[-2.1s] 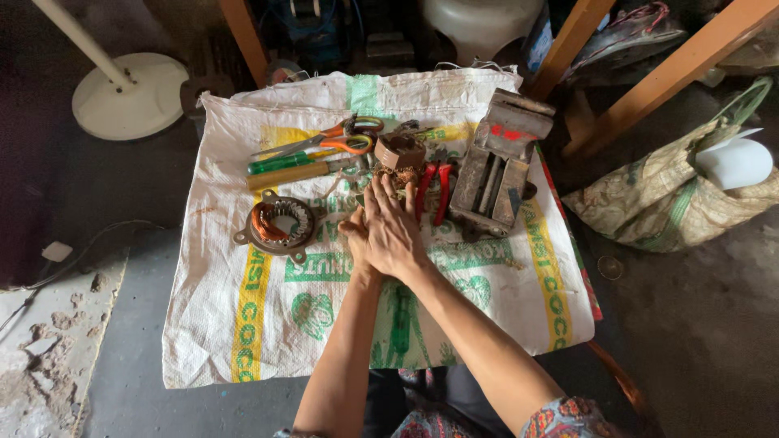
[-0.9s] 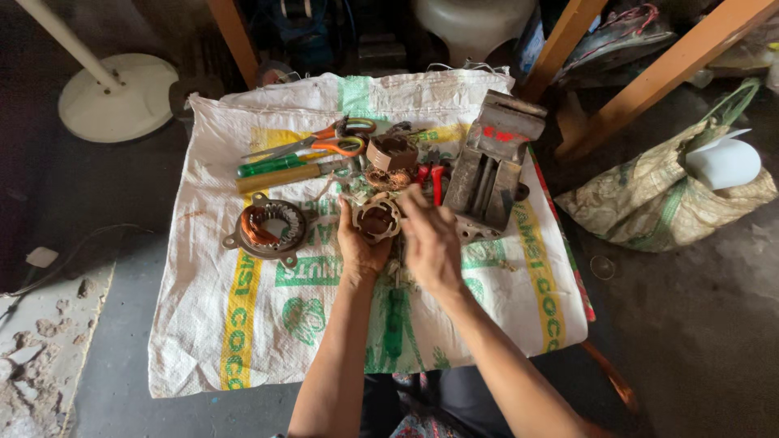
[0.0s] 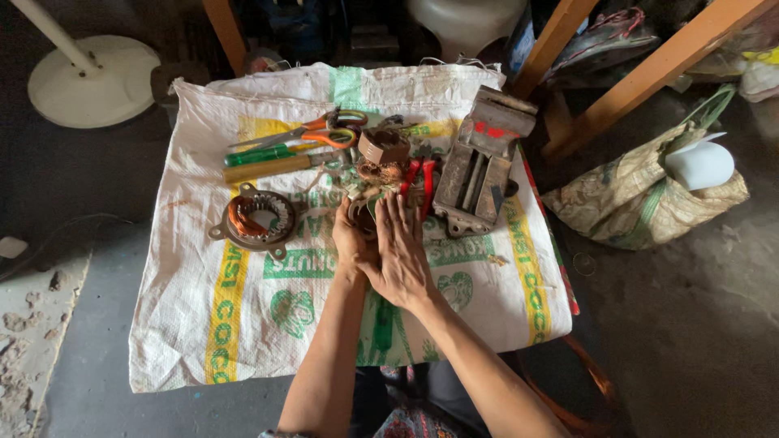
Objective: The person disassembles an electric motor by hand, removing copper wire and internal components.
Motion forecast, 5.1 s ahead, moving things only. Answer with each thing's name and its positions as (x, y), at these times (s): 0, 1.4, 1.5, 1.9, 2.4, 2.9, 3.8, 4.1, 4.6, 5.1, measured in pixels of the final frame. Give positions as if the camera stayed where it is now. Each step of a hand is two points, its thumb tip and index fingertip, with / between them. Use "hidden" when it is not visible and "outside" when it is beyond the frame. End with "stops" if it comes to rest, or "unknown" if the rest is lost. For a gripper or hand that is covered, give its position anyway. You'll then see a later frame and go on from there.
small bare metal stator core: (364, 215) hidden hidden hidden hidden (366, 216) (378, 207) (384, 209) (388, 211) (383, 204)
green-backed sandpaper piece: (375, 207) hidden hidden hidden hidden (373, 212) (400, 198) (410, 197) stops
left hand: (346, 199)/(374, 189) (337, 205)/(363, 180) (330, 215)/(357, 185) (327, 220)/(353, 185) (342, 200)/(367, 189) (345, 196)/(373, 189) (335, 190)/(375, 179) (362, 184)/(377, 185) (397, 226)/(386, 186) (384, 197)/(372, 169)
right hand: (358, 259)/(385, 198) (338, 233)/(362, 185) (330, 235)/(358, 179) (332, 235)/(359, 182) (342, 259)/(357, 192) (352, 271)/(384, 205) (402, 214)/(405, 195) (412, 213)/(410, 197) stops

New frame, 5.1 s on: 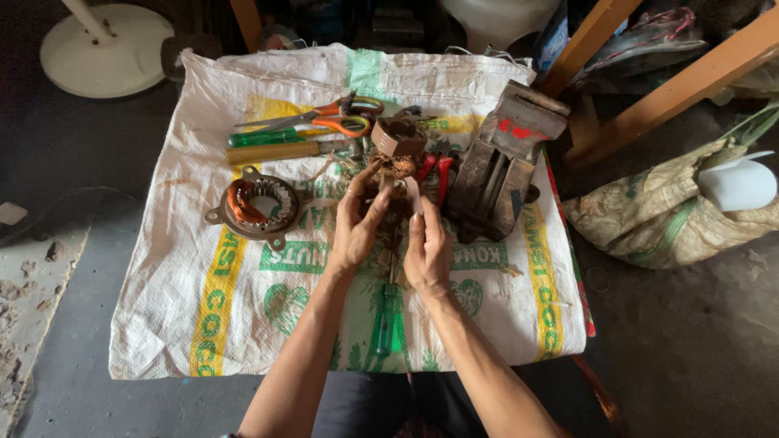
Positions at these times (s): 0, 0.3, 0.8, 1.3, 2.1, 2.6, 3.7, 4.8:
small bare metal stator core: (387, 202) (387, 211) (382, 215) (381, 212) (376, 204) (387, 196) (383, 197) (371, 204)
green-backed sandpaper piece: (413, 196) (400, 197) (398, 197) (391, 196) (380, 203) (421, 195) (405, 199) (383, 200)
left hand: (389, 195)/(379, 163) (369, 190)/(377, 174) (362, 187)/(383, 174) (365, 186)/(379, 174) (356, 184)/(380, 176) (395, 207)/(382, 170) (391, 216)/(383, 175) (396, 215)/(394, 193)
right hand: (417, 215)/(422, 196) (404, 219)/(406, 192) (400, 219)/(400, 194) (387, 221)/(385, 188) (374, 232)/(366, 207) (413, 213)/(428, 185) (400, 197)/(398, 173) (384, 181)/(377, 166)

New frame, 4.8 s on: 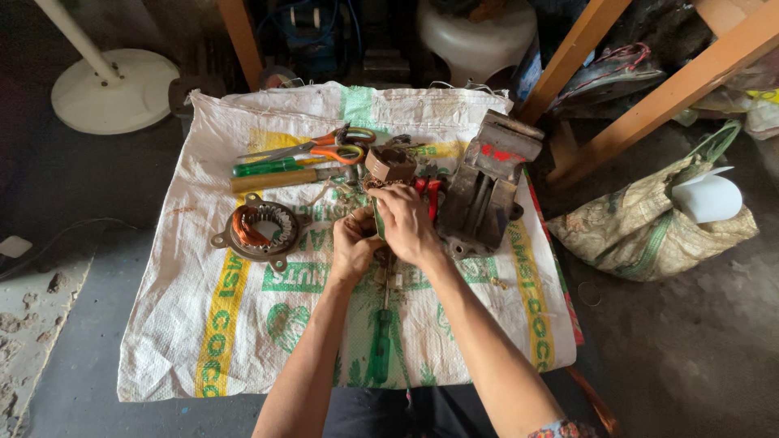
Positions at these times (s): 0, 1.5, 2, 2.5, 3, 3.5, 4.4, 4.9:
green-backed sandpaper piece: (380, 220) (384, 227) (385, 235) (383, 236) (381, 219) (378, 214) (382, 232) (377, 221)
left hand: (393, 233)/(390, 213) (390, 238)/(393, 226) stops
right hand: (380, 202)/(373, 190) (387, 208)/(381, 195) (391, 225)/(385, 201) (387, 224)/(383, 198) (385, 204)/(374, 189) (384, 196)/(373, 190) (385, 220)/(381, 194) (385, 206)/(380, 196)

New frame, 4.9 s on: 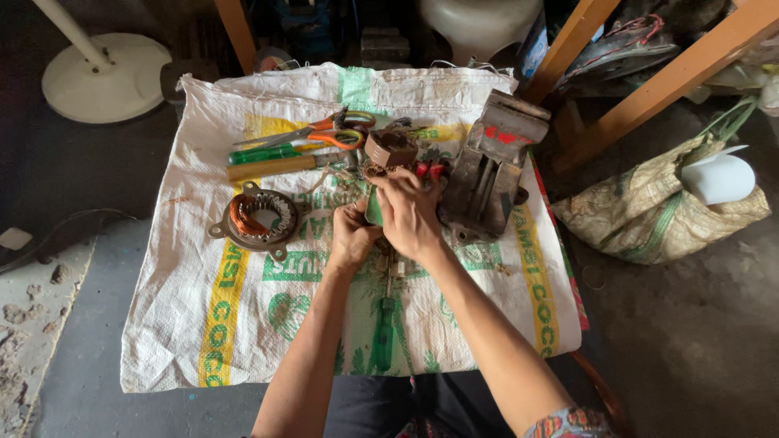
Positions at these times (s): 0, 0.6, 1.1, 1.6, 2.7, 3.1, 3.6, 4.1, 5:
green-backed sandpaper piece: (375, 209) (375, 211) (385, 211) (385, 215) (387, 225) (383, 214) (386, 209) (377, 224) (382, 207)
left hand: (391, 224)/(390, 215) (393, 224)/(391, 210) (395, 232)/(389, 219) (396, 228)/(393, 216) (393, 241)/(389, 215) (392, 233)/(385, 212) (397, 232)/(389, 212) (383, 230)/(383, 214) (388, 228)/(388, 208)
right hand: (382, 194)/(377, 184) (380, 195)/(379, 180) (382, 199)/(378, 180) (389, 198)/(384, 184) (391, 213)/(388, 187) (385, 207)/(377, 185) (377, 201)/(384, 182) (381, 215)/(385, 213) (379, 200)/(396, 204)

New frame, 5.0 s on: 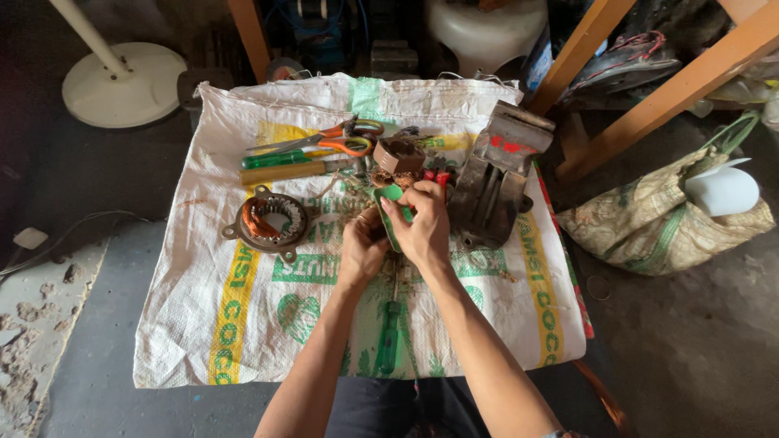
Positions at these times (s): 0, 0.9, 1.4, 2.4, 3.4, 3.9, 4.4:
small bare metal stator core: (374, 224) (379, 221) (380, 223) (379, 221) (379, 220) (378, 220) (372, 205)
green-backed sandpaper piece: (391, 211) (382, 198) (390, 200) (388, 200) (390, 201) (390, 194) (387, 237)
left hand: (396, 231)/(396, 212) (404, 230)/(397, 216) (402, 229)/(395, 216) (401, 227)/(391, 218) (403, 229)/(396, 215) (400, 227)/(391, 214) (380, 208)/(372, 197)
right hand: (388, 204)/(404, 208) (390, 194)/(392, 190) (404, 198)/(392, 198) (405, 201)/(395, 199) (398, 200)/(393, 196) (393, 198)/(405, 193) (405, 196)/(422, 216)

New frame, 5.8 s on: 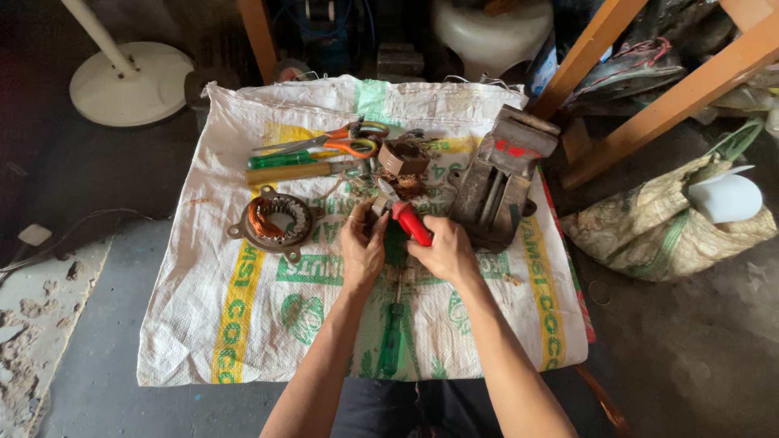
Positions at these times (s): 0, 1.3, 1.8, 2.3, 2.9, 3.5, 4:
red-handled pliers: (407, 215) (416, 220) (398, 237) (419, 216) stops
right hand: (409, 244)/(425, 236) (430, 252)/(436, 241) (427, 264)/(413, 243) (441, 256)/(438, 235) (443, 234)/(435, 220) (444, 240)/(438, 222) (436, 230)/(438, 228)

